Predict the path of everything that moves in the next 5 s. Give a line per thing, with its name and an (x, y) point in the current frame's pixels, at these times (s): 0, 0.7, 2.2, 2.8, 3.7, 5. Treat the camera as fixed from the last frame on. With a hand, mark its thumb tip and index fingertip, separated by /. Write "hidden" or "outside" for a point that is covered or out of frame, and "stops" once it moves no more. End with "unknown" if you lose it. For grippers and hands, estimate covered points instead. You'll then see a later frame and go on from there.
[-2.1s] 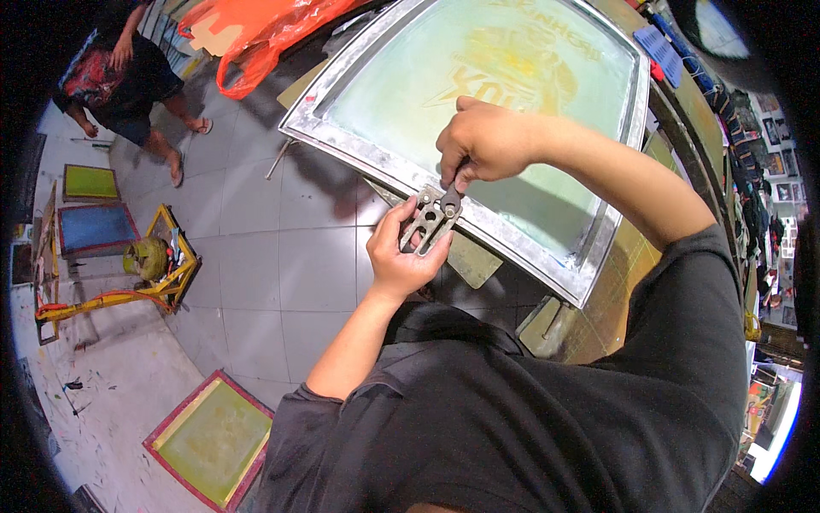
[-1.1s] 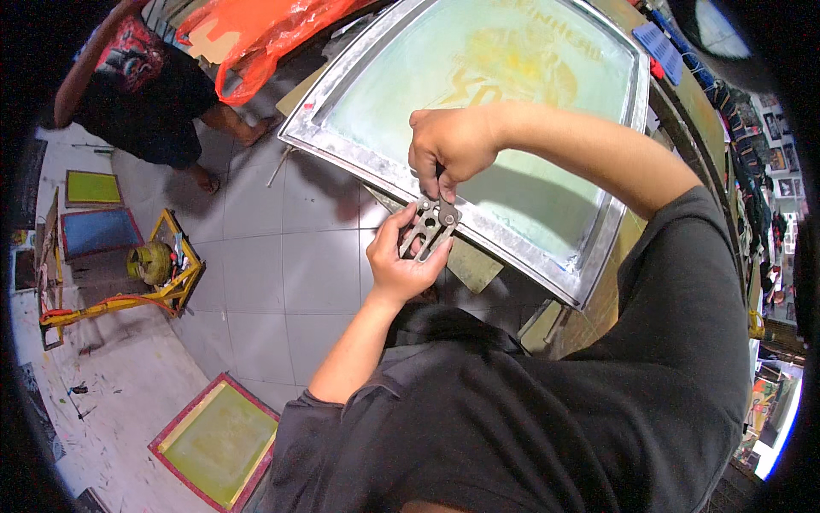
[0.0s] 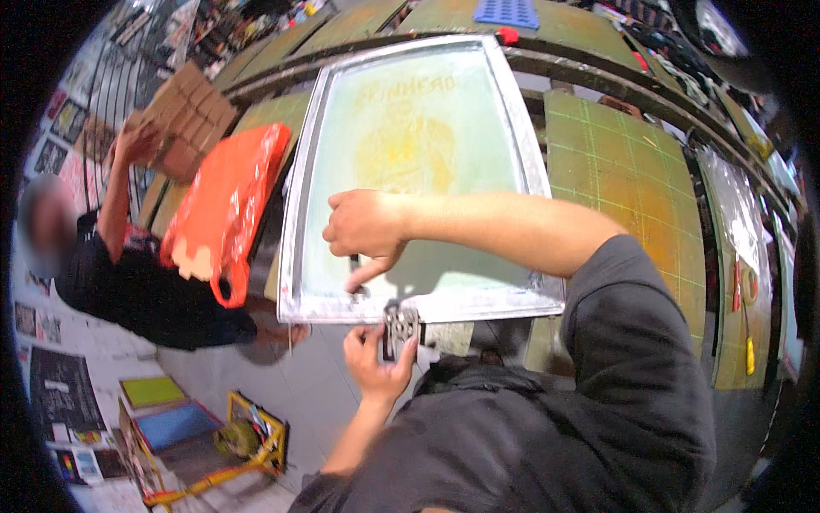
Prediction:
dark open-ended wrench: (355, 263) (532, 171) hidden hidden hidden hidden
left hand: (400, 335)/(372, 323) (298, 170)/(294, 173) (787, 360)/(786, 352) unknown
right hand: (368, 279)/(362, 241) (502, 193)/(523, 184) unknown

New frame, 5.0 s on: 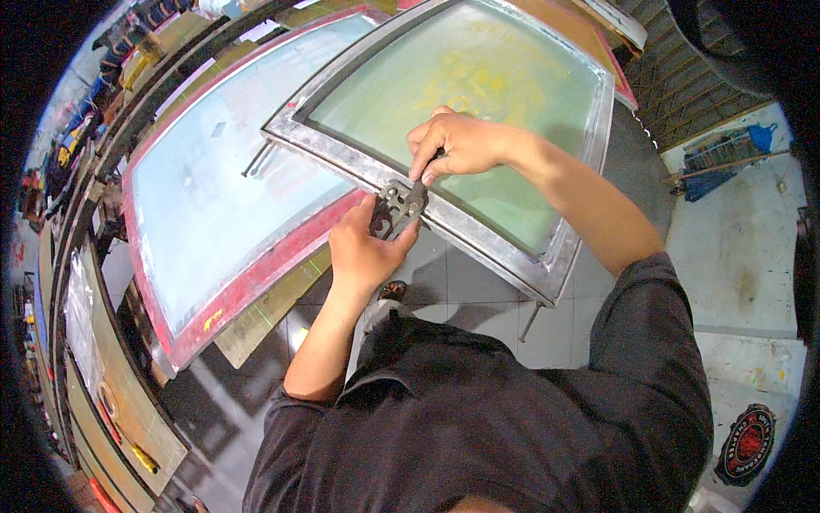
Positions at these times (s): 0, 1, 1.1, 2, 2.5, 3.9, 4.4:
silver screen-printing frame with green mesh: (468, 105) (467, 110) (466, 104) (467, 101) (482, 106) (483, 120) (481, 123)
dark open-ended wrench: (432, 159) (460, 209) (460, 206) (443, 166) (445, 180) (435, 174) (438, 181)
left hand: (412, 224)/(385, 204) (415, 222)/(381, 197) (416, 222)/(380, 197) (412, 222)/(388, 210) (404, 224)/(376, 202) (405, 221)/(376, 196) (404, 222)/(370, 195)
right hand: (430, 187)/(418, 179) (442, 209)/(444, 197) (446, 207)/(447, 194) (433, 190)/(424, 181) (432, 200)/(424, 189) (436, 242)/(417, 175) (430, 239)/(423, 182)

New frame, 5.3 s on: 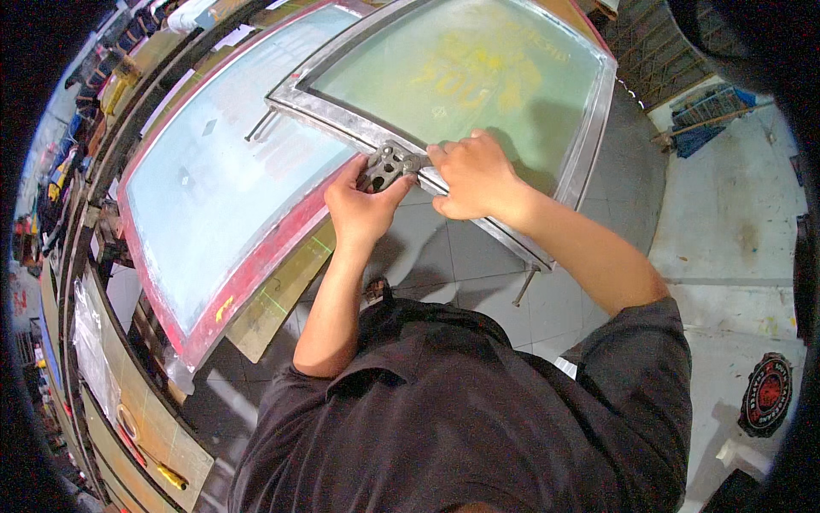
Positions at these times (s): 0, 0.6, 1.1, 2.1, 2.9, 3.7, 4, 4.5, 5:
silver screen-printing frame with green mesh: (468, 80) (471, 71) (472, 75) (470, 78) (470, 76) (474, 71) (473, 67) (471, 80) (459, 63)
dark open-ended wrench: (446, 158) (452, 158) (454, 172) (457, 178) (454, 187) (450, 190) (456, 181) (590, 160) (516, 137)
left hand: (409, 176)/(374, 160) (410, 175)/(372, 158) (412, 176)/(375, 157) (400, 185)/(365, 155) (400, 184)/(367, 157) (398, 184)/(364, 156) (395, 185)/(363, 152) (397, 176)/(357, 150) (396, 201)/(370, 160)
right hand: (443, 199)/(442, 159) (460, 210)/(471, 150) (457, 216)/(476, 170) (462, 218)/(489, 196) (459, 218)/(485, 209) (457, 211)/(481, 206) (473, 188)/(492, 185) (582, 173)/(576, 186) (517, 143)/(508, 141)

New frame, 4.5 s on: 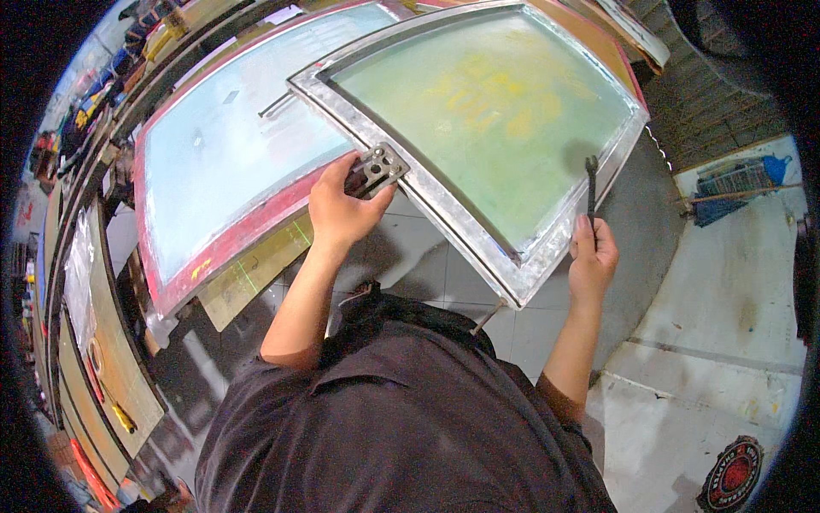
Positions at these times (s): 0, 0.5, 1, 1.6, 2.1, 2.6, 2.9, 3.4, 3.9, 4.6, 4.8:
silver screen-printing frame with green mesh: (484, 103) (474, 84) (450, 91) (449, 91) (456, 89) (458, 84) (458, 84) (460, 90) (458, 83) stops
dark open-ended wrench: (592, 205) (518, 168) (456, 156) (465, 170) (441, 133) (402, 117) (399, 118) (369, 127) (417, 133) (436, 173) (435, 159)
left hand: (390, 186)/(358, 152) (385, 210)/(368, 164) (388, 211)/(366, 161) (390, 206)/(369, 157) (391, 210)/(370, 159) (387, 212)/(368, 162) (385, 212)/(366, 164) (387, 213)/(365, 165) (389, 212)/(367, 161) (392, 205)/(367, 158) (392, 205)/(368, 157)
right hand: (581, 217)/(573, 230) (516, 174)/(510, 171) (454, 164)/(456, 151) (456, 178)/(464, 166) (437, 145)/(438, 132) (404, 132)/(399, 116) (404, 129)/(396, 116) (383, 129)/(377, 122) (414, 147)/(416, 135) (440, 187)/(434, 161) (441, 173)/(436, 152)

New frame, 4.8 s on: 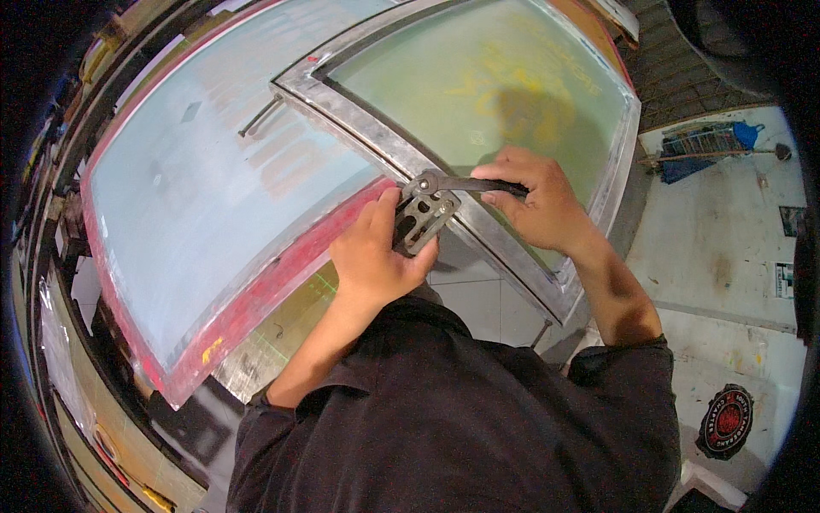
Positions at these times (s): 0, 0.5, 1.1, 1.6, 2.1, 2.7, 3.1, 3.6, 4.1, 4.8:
dark open-ended wrench: (477, 185) (469, 128) (394, 149) (458, 157) (467, 205) (454, 116) (393, 144) (425, 143) (463, 175) (489, 154)
right hand: (484, 201)/(477, 177) (463, 144)/(464, 127) (407, 164)/(395, 145) (447, 172)/(454, 157) (470, 217)/(474, 192) (451, 133)/(456, 123) (401, 161)/(398, 138) (452, 185)/(422, 142) (491, 261)/(465, 162) (496, 171)/(495, 146)

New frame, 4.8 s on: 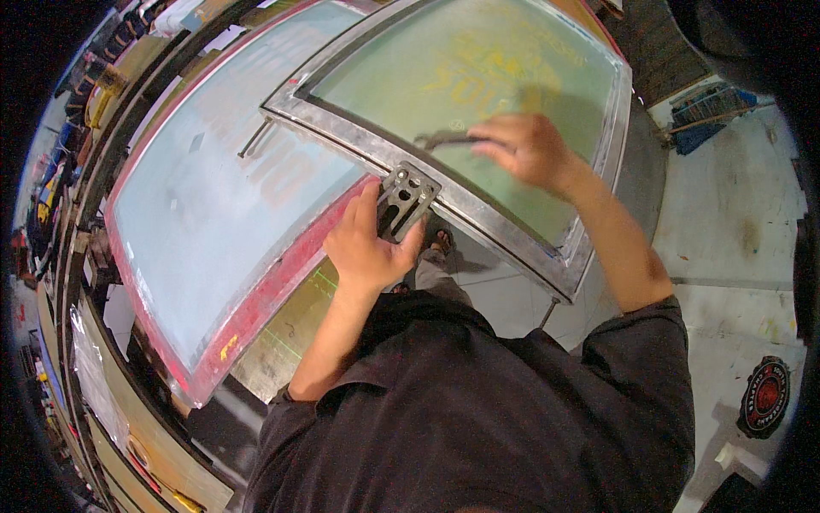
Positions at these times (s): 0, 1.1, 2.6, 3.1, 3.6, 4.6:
silver screen-printing frame with green mesh: (477, 87) (465, 87) (461, 92) (460, 86) (462, 83) (475, 81)
dark open-ended wrench: (468, 139) (477, 99) (452, 99) (436, 122) (521, 142) (478, 231)
left hand: (417, 224)/(377, 180) (432, 251)/(361, 173) (406, 238)/(356, 150) (406, 239)/(356, 151) (431, 244)/(380, 180) (420, 219)/(382, 184)
right hand: (476, 153)/(473, 130) (475, 89)/(469, 96) (439, 89)/(450, 104) (426, 114)/(433, 125) (503, 150)/(518, 170) (474, 243)/(503, 230)

